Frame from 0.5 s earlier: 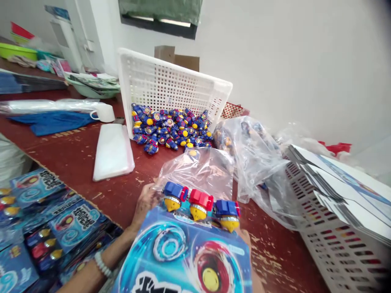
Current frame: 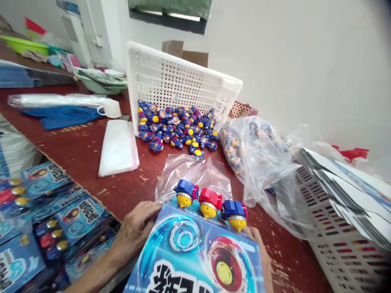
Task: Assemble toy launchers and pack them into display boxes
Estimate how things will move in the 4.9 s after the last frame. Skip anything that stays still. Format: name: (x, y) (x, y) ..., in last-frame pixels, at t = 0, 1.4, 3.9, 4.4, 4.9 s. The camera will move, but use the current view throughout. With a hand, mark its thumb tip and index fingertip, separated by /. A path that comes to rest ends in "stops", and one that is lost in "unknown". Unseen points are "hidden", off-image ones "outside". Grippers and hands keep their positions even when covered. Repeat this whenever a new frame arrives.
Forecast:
filled blue toy display box: hidden (197, 247) hidden hidden (211, 258)
clear plastic wrapping bag: hidden (203, 174) hidden hidden outside

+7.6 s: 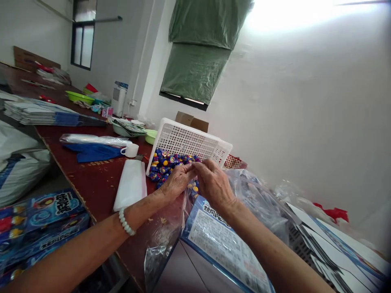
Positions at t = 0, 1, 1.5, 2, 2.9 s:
filled blue toy display box: (214, 256) (214, 256) (214, 256) (204, 257) (221, 264)
clear plastic wrapping bag: (205, 236) hidden hidden (220, 245) (228, 257)

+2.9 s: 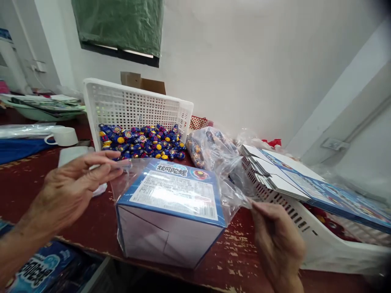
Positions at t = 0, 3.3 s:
right hand: (251, 210)/(251, 206) (99, 241)/(104, 224)

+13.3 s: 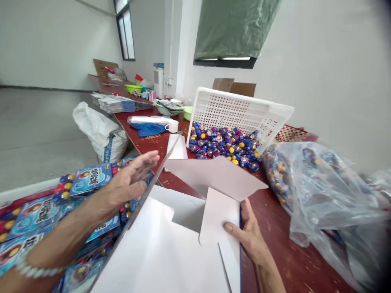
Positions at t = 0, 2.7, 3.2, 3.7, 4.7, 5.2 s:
empty blue and white folding carton: (180, 236) (222, 231) (219, 229) (282, 228) (234, 209) (238, 205)
left hand: (144, 177)/(152, 153) (204, 251)/(213, 217) unknown
right hand: (227, 221)/(234, 191) (231, 231)/(271, 198) (369, 256)/(333, 214) outside/(342, 262) (305, 252)/(272, 228) (294, 246)/(275, 236)

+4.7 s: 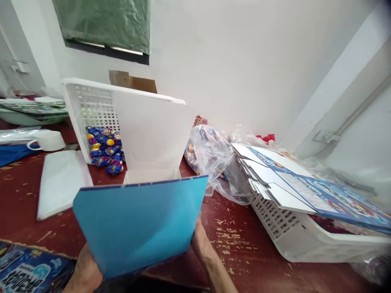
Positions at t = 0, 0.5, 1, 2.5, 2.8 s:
empty blue and white folding carton: (147, 212) (149, 206) (156, 192) (149, 193) (156, 194)
right hand: (198, 208)/(183, 205) (192, 209)/(184, 210) (189, 210)/(189, 205) (186, 224)/(181, 219) (186, 228)/(181, 230)

